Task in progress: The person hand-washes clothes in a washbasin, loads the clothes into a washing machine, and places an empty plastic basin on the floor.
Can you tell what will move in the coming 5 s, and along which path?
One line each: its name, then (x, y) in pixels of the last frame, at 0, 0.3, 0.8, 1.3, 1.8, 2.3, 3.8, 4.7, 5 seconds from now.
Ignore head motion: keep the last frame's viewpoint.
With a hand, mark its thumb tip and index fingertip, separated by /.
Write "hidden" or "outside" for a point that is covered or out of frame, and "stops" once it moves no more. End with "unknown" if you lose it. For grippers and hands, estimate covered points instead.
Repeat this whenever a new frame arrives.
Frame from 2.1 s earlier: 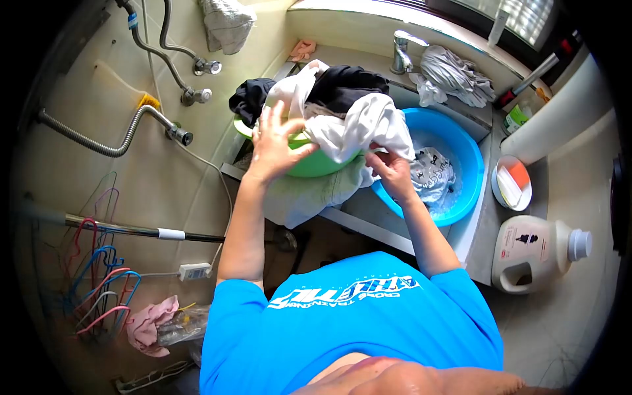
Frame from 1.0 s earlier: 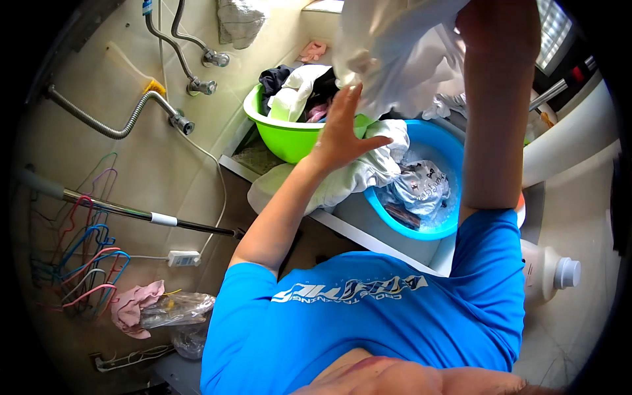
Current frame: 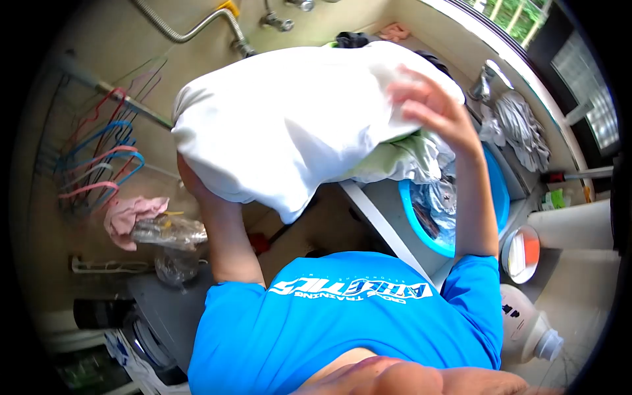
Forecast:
white garment: (296, 123) (242, 165) (197, 254) (199, 281) (114, 337) hidden hidden hidden hidden
black trousers: (434, 63) (434, 63) (434, 63) (434, 63) (434, 63) (434, 63) (434, 63) (391, 3) (296, 121)
left hand: (176, 147)/(198, 113) (162, 173)/(178, 148) (163, 272)/(154, 259) (206, 309)/(207, 291) (139, 348)/(139, 349) (187, 282)/(187, 277) (234, 236)/(233, 230) (235, 247)/(234, 240) (215, 215)/(237, 192)
right hand: (410, 108)/(400, 71) (272, 215)/(270, 204) (218, 196)/(205, 201) (181, 243)/(182, 248) (220, 249)/(225, 248) (376, 60)/(366, 39) (445, 81)/(450, 65) outside (294, 62)/(287, 67)

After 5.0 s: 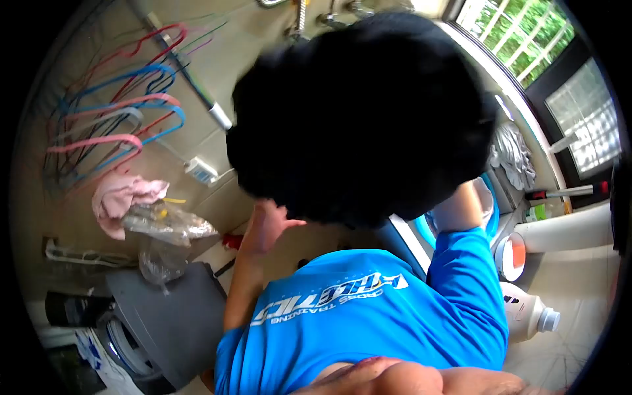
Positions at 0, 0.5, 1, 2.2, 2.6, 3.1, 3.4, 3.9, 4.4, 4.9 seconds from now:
black trousers: (360, 118) (249, 228) (247, 231) (269, 232) (290, 230) (257, 242) (250, 246) (255, 259) (228, 267) (214, 291)
left hand: (265, 200)/(281, 179) (187, 243)/(201, 220) (245, 269)/(240, 235) (288, 255)/(282, 229) (281, 240)/(259, 216) (257, 252)/(245, 235) (267, 269)/(256, 257) (255, 281)/(243, 257) (168, 307)/(170, 300) (148, 333)/(151, 322)
right hand: (398, 68)/(379, 68) (297, 191)/(293, 190) (261, 229)/(257, 214) unknown

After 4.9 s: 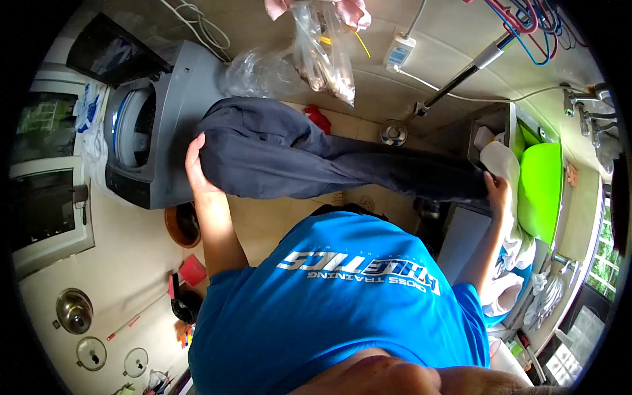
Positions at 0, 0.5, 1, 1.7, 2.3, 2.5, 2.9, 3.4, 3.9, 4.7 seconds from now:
black trousers: (326, 158) (394, 198) (410, 173) (400, 176) (294, 188) (237, 210) (192, 275) (188, 266) (148, 252) (121, 135)
left hand: (197, 136)/(214, 126) (442, 282)/(464, 244) (407, 195)/(406, 175) (379, 216)/(380, 194) (182, 228)/(164, 217) (166, 262)/(145, 234) (134, 341)/(120, 314) (176, 293)/(174, 283) (152, 289)/(157, 277) (105, 162)/(101, 160)
right hand: (487, 174)/(492, 177) (378, 184)/(375, 161) (410, 192)/(409, 163) (403, 198)/(390, 170) (451, 161)/(462, 150) (360, 188)/(362, 142) (230, 227)/(220, 216) (179, 258)/(168, 261) (132, 204)/(135, 201) (136, 143)/(134, 140)

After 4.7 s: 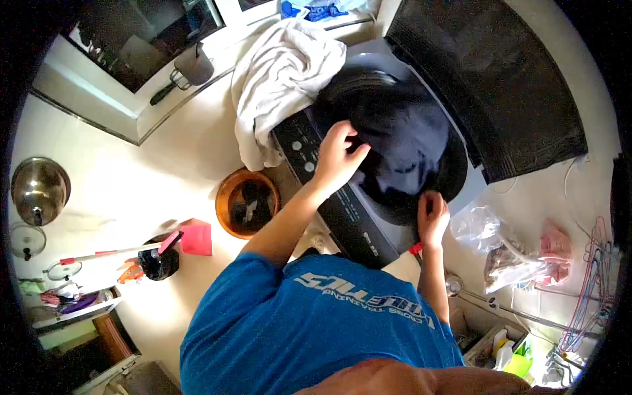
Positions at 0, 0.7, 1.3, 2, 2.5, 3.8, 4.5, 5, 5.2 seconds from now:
black trousers: (400, 143) (375, 155) (375, 155) (375, 155) hidden hidden hidden hidden hidden
white towel: (281, 79) (287, 71) (300, 88) (331, 54) (348, 147) hidden hidden hidden hidden
left hand: (366, 147)/(356, 129) (265, 85)/(255, 71) (258, 85)/(236, 82) (375, 96)/(362, 88) (399, 206)/(395, 197) (454, 284)/(455, 283) (424, 283)/(425, 278) (411, 263)/(414, 258) (408, 256)/(412, 247)
right hand: (425, 197)/(428, 195) (424, 205)/(427, 204) (425, 205)/(426, 203) (426, 203)/(428, 201) (425, 204)/(428, 202) (386, 342)/(384, 342) (381, 326)/(378, 331) (386, 326)/(390, 332) (387, 329)/(392, 334)

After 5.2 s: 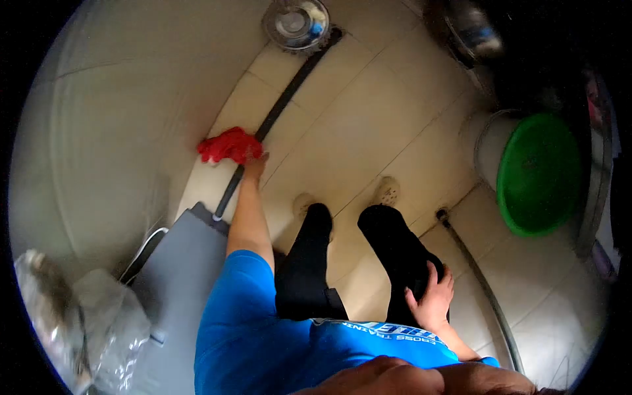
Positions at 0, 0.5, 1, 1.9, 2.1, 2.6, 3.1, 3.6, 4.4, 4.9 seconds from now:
red cloth: (230, 146) (265, 166) (371, 357) hidden hidden hidden hidden hidden hidden hidden
left hand: (267, 156)/(251, 147) (280, 195)/(275, 196) outside unknown
right hand: (411, 291)/(433, 263) (409, 294)/(433, 268) (359, 349)/(376, 319) unknown

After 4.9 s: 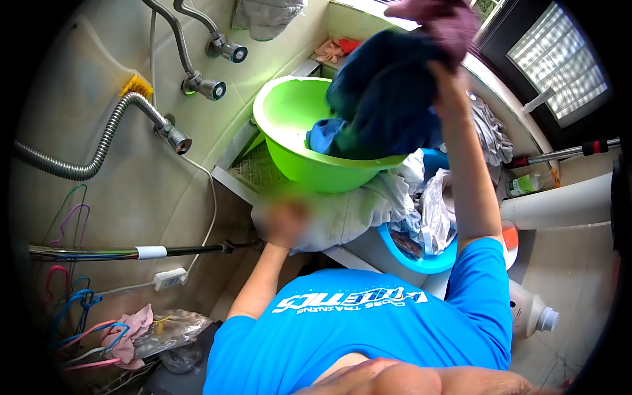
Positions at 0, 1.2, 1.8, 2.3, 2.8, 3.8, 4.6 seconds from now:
pink towel: (439, 20) (390, 97) stops
blue denim garment: (383, 99) (329, 125) (333, 104) (339, 141) (357, 179) (248, 299) (255, 299)
left hand: (305, 204)/(299, 209) (303, 204)/(299, 208) (301, 204)/(298, 208) (307, 208)/(299, 200) (368, 173)/(350, 136) outside (262, 330)/(258, 309)
right hand: (425, 58)/(427, 45) (360, 142)/(355, 108) (353, 123)/(346, 104) (351, 228)/(364, 219) (341, 280)/(357, 269) (381, 242)/(347, 227) (300, 355)/(290, 340)

